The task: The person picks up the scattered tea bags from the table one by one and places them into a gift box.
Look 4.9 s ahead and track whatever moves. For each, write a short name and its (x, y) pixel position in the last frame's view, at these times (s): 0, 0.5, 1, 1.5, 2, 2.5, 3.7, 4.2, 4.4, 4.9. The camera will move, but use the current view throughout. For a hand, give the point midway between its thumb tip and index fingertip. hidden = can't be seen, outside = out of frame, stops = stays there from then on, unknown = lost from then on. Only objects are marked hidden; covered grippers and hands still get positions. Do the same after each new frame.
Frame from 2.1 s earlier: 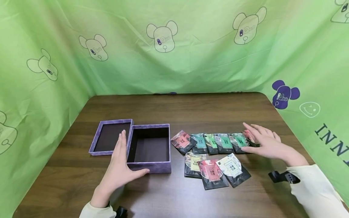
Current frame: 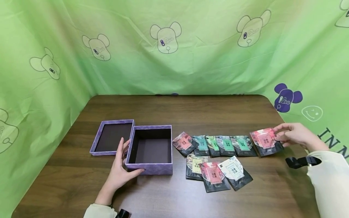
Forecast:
red and black tea bag: (267, 141) (252, 131) (236, 128) (224, 127) (209, 129) (193, 130) (162, 138) (153, 142) (150, 143) (145, 149)
right hand: (285, 137) (270, 125) (254, 123) (242, 121) (228, 122) (211, 122) (182, 130) (172, 132) (169, 133) (160, 141)

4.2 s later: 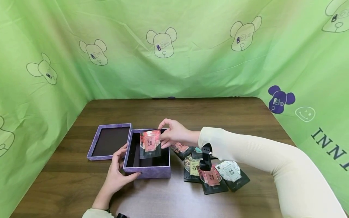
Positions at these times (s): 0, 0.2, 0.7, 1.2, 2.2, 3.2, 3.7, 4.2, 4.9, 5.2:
red and black tea bag: (150, 144) (148, 145) (143, 152) (145, 158) stops
right hand: (169, 134) (166, 135) (158, 143) (158, 146) (162, 145) (199, 141) (216, 137) (233, 137) (250, 136) (253, 137)

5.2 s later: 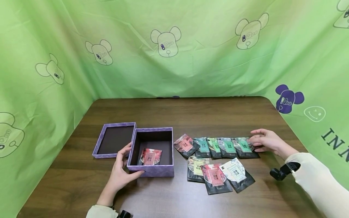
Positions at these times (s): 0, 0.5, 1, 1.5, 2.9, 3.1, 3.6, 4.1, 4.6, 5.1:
teal and black tea bag: (246, 147) (247, 147) (247, 148) (247, 148) (240, 139) (237, 137) (228, 137) (215, 136) (201, 139) (182, 140)
right hand: (259, 137) (256, 143) (260, 143) (262, 141) (256, 132) (253, 131) (243, 129) (232, 128) (217, 130) (198, 129)

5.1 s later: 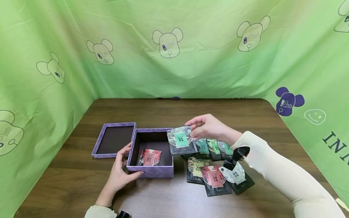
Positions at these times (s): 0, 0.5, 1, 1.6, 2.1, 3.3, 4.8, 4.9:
teal and black tea bag: (182, 140) (164, 142) (151, 148) (149, 152) (152, 156) stops
right hand: (198, 130) (181, 132) (169, 139) (164, 143) (165, 141) (195, 129) (235, 136) (236, 137)

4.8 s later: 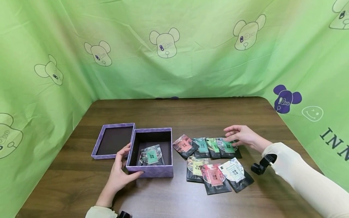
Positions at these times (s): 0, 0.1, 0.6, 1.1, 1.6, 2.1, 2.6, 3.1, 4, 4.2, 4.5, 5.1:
teal and black tea bag: (228, 148) (228, 148) (229, 147) (229, 146) (231, 145) (231, 143) (224, 139) (213, 135) (188, 131) (182, 131) (172, 132) (155, 145)
right hand: (233, 135) (235, 135) (234, 142) (236, 144) (240, 141) (244, 136) (239, 131) (227, 126) (202, 123) (195, 123) (186, 124) (170, 135)

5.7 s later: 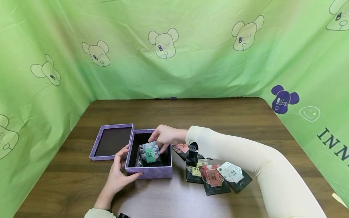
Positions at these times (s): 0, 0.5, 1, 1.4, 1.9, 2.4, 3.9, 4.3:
right hand: (164, 144) (163, 143) (166, 138) (181, 133) (202, 132) (221, 134) (231, 140) (232, 136)

